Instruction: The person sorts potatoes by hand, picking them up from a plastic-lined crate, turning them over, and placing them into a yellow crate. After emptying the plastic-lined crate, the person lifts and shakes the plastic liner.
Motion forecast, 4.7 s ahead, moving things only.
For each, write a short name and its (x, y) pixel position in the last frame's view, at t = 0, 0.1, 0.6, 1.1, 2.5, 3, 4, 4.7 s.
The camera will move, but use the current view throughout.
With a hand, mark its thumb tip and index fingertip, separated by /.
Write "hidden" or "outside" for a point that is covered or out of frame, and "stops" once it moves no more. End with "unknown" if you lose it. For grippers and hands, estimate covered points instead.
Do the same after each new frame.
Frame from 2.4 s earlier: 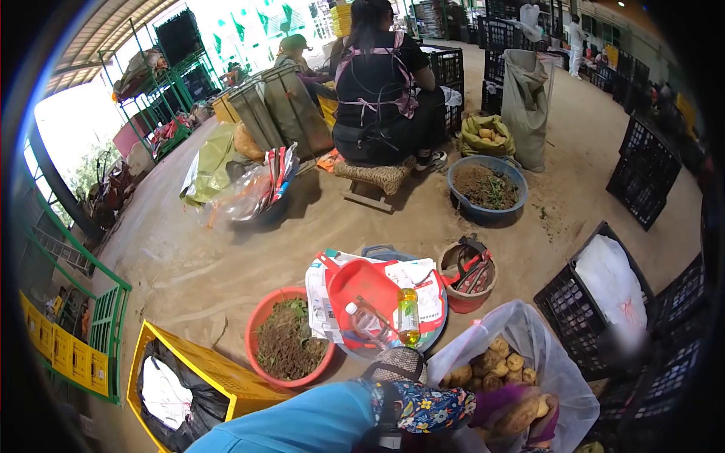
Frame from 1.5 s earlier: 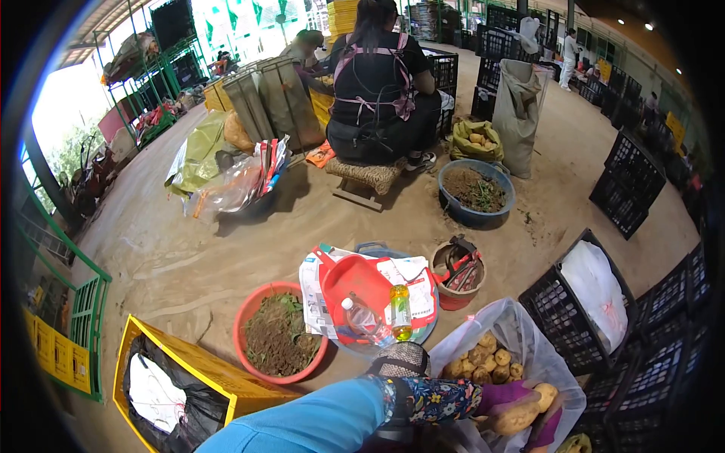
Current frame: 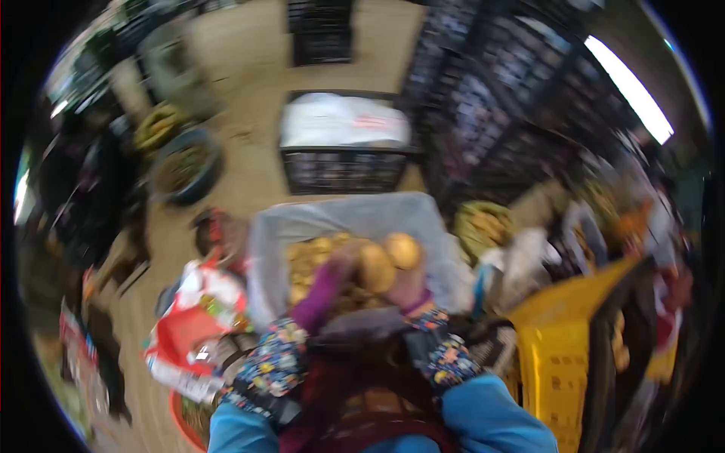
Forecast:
pair of smooth potatoes: (387, 262) (425, 258) (650, 362) hidden hidden hidden hidden hidden
large round speckled potato: hidden hidden hidden hidden (309, 235) (313, 243) (337, 265) (339, 269)
left hand: (345, 267)/(342, 244) (344, 256)/(346, 234) (329, 248)/(333, 233) (282, 228)/(295, 219) (290, 224)/(298, 219) (290, 230)/(306, 223) (331, 252)/(325, 243) (328, 259)/(333, 245)
right hand: (371, 272)/(374, 251) (414, 263)/(429, 241) (634, 277)/(642, 250) (372, 264)/(371, 270) (365, 299)/(357, 283) (366, 253)/(358, 267) (374, 259)/(352, 246) (384, 259)/(357, 246)

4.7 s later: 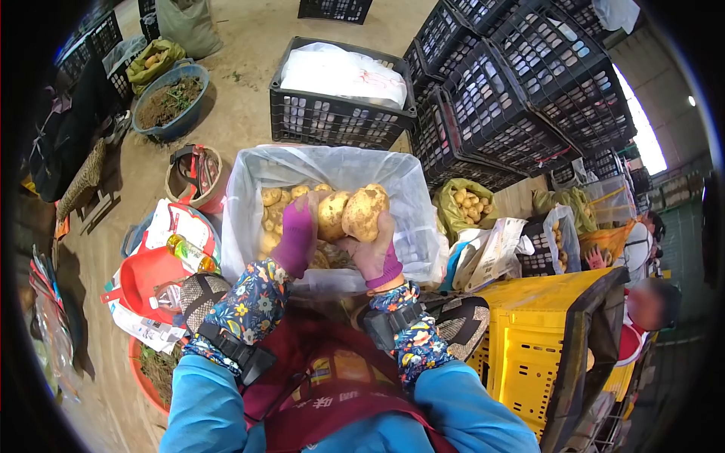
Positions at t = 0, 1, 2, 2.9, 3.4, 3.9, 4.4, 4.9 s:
large round speckled potato: (333, 215) (324, 214) (353, 222) hidden hidden hidden hidden hidden
knobbly muddy potato: (365, 212) (350, 212) (389, 225) hidden hidden hidden hidden hidden
pair of smooth yellow potatoes: hidden hidden hidden hidden hidden (306, 203) (287, 180) (295, 207)
left hand: (324, 203)/(329, 190) (327, 204)/(332, 191) (340, 209)/(344, 195) (273, 173)/(278, 164) (266, 149)/(268, 151) (321, 211)/(313, 191) (283, 161)/(290, 170) (292, 183)/(292, 179)
right hand: (388, 209)/(355, 194) (360, 215)/(347, 197) (369, 225)/(366, 210) (465, 173)/(446, 167) (309, 186)/(323, 191) (310, 218)/(312, 213) (330, 224)/(329, 214) (311, 184)/(304, 191)

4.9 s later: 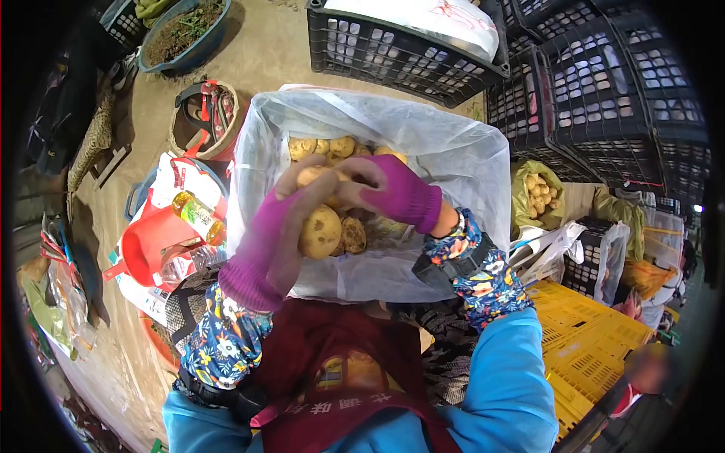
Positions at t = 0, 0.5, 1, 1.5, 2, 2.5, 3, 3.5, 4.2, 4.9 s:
pair of smooth yellow potatoes: (319, 215) (260, 179) (235, 180) (213, 174) (285, 181) (406, 201) (559, 238) outside outside hidden
left hand: (314, 192)/(318, 170) (262, 167)/(254, 138) (245, 185)/(218, 139) (188, 147)/(228, 126) (307, 202)/(284, 142) (388, 209)/(401, 155) (555, 250)/(604, 203) outside (677, 353)/(664, 306) (177, 139)/(227, 121)
right hand: (351, 173)/(340, 177) (336, 192)/(331, 170) (309, 225)/(308, 207) (299, 221)/(287, 195) (567, 314)/(551, 258) unknown

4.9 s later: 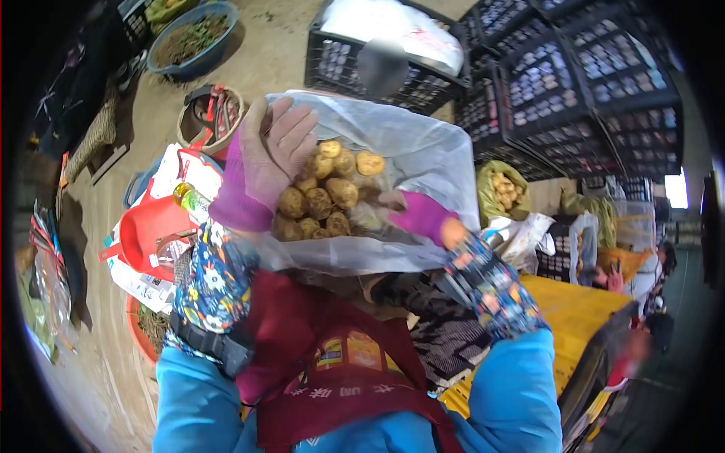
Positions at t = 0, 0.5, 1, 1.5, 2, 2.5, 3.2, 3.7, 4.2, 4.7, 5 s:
oblong yellow potato: hidden (343, 188) (395, 167) (410, 199) (639, 345) hidden hidden hidden hidden hidden hidden
roundish yellow potato: hidden hidden hidden hidden hidden hidden (344, 150) (349, 168) (370, 160) (405, 194) (413, 188)
left hand: (257, 101)/(285, 101) (259, 86)/(289, 97) (383, 163)/(392, 152) (404, 200)/(408, 181) (342, 146)/(355, 128) (228, 100)/(274, 93) (284, 114)/(297, 114) (297, 120)/(312, 121) (375, 178)/(364, 148) (422, 229)/(419, 171) (415, 228)/(420, 163)
right hand: (384, 218)/(386, 201) (341, 201)/(340, 183) (400, 191)/(426, 139) (416, 188)/(432, 171) (641, 324)/(644, 324) (343, 171)/(344, 151) (348, 143)/(341, 157) (330, 162)/(334, 157) (375, 153)/(367, 140) (418, 178)/(410, 172) (441, 168)/(416, 166)

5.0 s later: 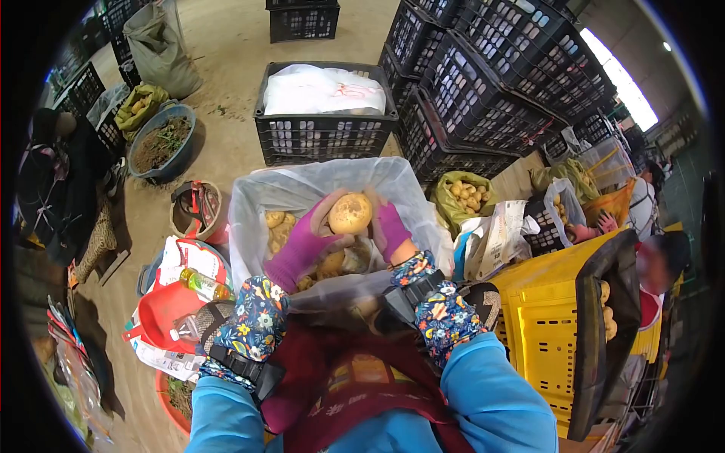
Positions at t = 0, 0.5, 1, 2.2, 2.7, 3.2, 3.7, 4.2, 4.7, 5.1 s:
roundish yellow potato: (349, 213) (345, 213) (344, 216) (353, 234) (371, 211) (641, 273) hidden hidden hidden hidden
oval golden potato: (337, 215) (337, 215) (337, 215) (337, 215) (337, 215) (337, 215) (337, 215) (345, 217) (354, 211) (352, 232)
left hand: (353, 239)/(344, 192) (354, 238)/(335, 193) (351, 243)/(340, 197) (346, 250)/(352, 207) (327, 219)/(326, 195) (311, 206)/(315, 189) (257, 188)/(266, 182) (263, 181)/(274, 182) (351, 222)/(340, 204) (346, 233)/(340, 216)
right hand: (368, 191)/(352, 197) (351, 203)/(351, 194) (354, 212)/(351, 193) (368, 202)/(361, 207) (368, 234)/(351, 211) (630, 264)/(647, 245) (350, 214)/(350, 213) (343, 218)/(340, 215) (367, 210)/(350, 195) (362, 222)/(364, 212)

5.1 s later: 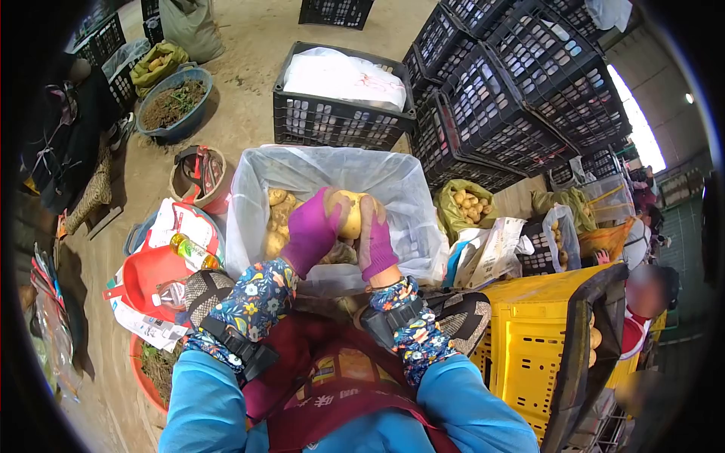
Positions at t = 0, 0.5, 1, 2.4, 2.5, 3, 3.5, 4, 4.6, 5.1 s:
oval golden potato: (349, 214) (355, 216) (364, 209) hidden hidden hidden hidden hidden hidden hidden
large pale potato with sprout: hidden hidden hidden hidden hidden (323, 243) (345, 203) (333, 213) (362, 216) (334, 200)
left hand: (343, 214)/(339, 195) (335, 200)/(332, 190) (343, 198)/(342, 191) (243, 155)/(250, 141) (236, 140)/(247, 137) (249, 141)/(262, 136) (327, 174)/(351, 186) (321, 199)/(327, 188) (357, 215)/(354, 180) (323, 177)/(344, 185)
right hand: (361, 205)/(364, 196) (369, 202)/(370, 200) (383, 195)/(362, 192) (287, 237)/(289, 225) (273, 248)/(277, 234) (320, 245)/(321, 236) (354, 213)/(356, 175) (333, 207)/(345, 185) (362, 221)/(345, 200) (355, 200)/(369, 180)

